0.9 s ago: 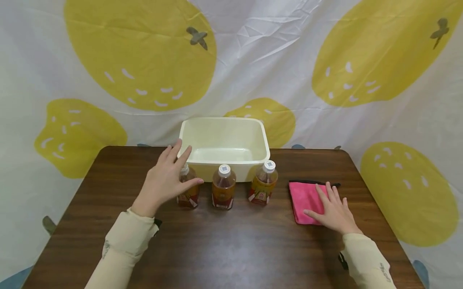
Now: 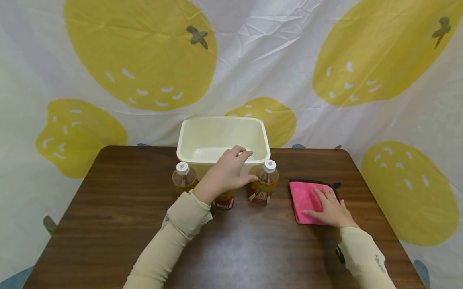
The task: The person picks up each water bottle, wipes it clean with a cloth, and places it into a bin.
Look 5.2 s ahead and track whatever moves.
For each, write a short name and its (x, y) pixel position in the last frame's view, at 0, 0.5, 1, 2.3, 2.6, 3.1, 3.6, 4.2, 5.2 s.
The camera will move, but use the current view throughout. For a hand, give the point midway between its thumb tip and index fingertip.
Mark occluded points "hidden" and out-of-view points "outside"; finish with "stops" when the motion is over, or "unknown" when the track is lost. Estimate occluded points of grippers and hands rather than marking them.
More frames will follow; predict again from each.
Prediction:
pink cloth with black trim: (313, 202) (313, 202) (313, 202) (312, 202) (312, 203) (311, 205) (311, 208) (304, 201) (285, 179)
left hand: (255, 164) (267, 165) (268, 171) stops

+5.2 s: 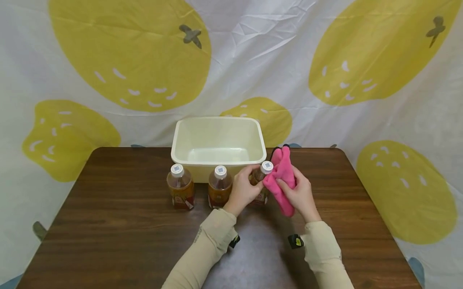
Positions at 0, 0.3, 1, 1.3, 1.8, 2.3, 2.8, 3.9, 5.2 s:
pink cloth with black trim: (281, 180) (279, 181) (279, 189) (275, 202) (273, 204) (278, 192) (279, 183) (273, 205) (279, 188)
right hand: (280, 170) (278, 173) (278, 185) (275, 194) (273, 197) (278, 185) (278, 178) (273, 198) (279, 181)

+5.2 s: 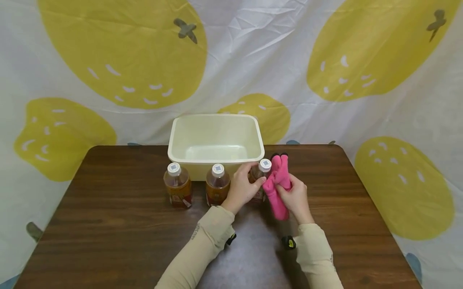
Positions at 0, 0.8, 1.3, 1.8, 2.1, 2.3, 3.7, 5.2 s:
pink cloth with black trim: (277, 185) (269, 204) (275, 205) (285, 192) (285, 185) (285, 184) (282, 189) (282, 188)
right hand: (277, 179) (271, 196) (275, 195) (285, 187) (284, 181) (283, 177) (283, 185) (282, 181)

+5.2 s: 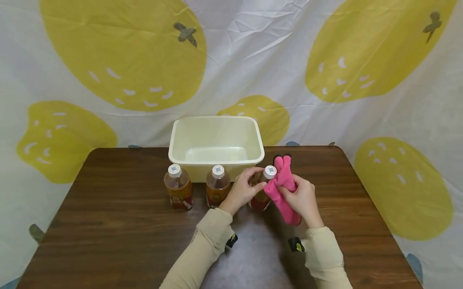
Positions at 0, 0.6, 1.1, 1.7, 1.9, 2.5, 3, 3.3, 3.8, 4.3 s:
pink cloth with black trim: (281, 189) (281, 195) (274, 212) (281, 190) (281, 188) (278, 202) (275, 211) (275, 211) (284, 207) (288, 190)
right hand: (282, 182) (282, 190) (275, 204) (281, 182) (281, 180) (280, 194) (276, 202) (276, 202) (284, 200) (287, 184)

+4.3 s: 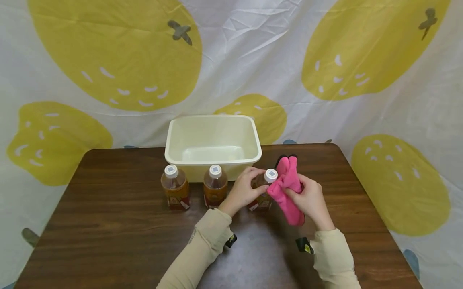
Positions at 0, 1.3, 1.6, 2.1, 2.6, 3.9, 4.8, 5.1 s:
pink cloth with black trim: (286, 189) (277, 203) (273, 213) (277, 206) (281, 189) (277, 205) (280, 197) (274, 211)
right hand: (284, 182) (279, 197) (275, 205) (278, 198) (280, 183) (279, 197) (281, 192) (276, 202)

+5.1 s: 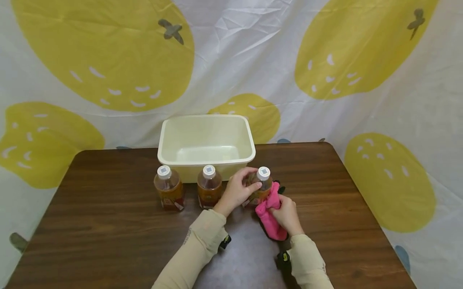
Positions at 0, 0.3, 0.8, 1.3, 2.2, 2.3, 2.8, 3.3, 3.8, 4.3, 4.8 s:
pink cloth with black trim: (269, 210) (270, 211) (273, 213) (276, 192) (273, 188) (273, 190) (271, 202) (266, 214) (274, 194) (273, 191) (270, 208)
right hand: (270, 201) (270, 202) (272, 204) (276, 188) (273, 182) (273, 185) (272, 197) (268, 206) (273, 188) (274, 186) (272, 201)

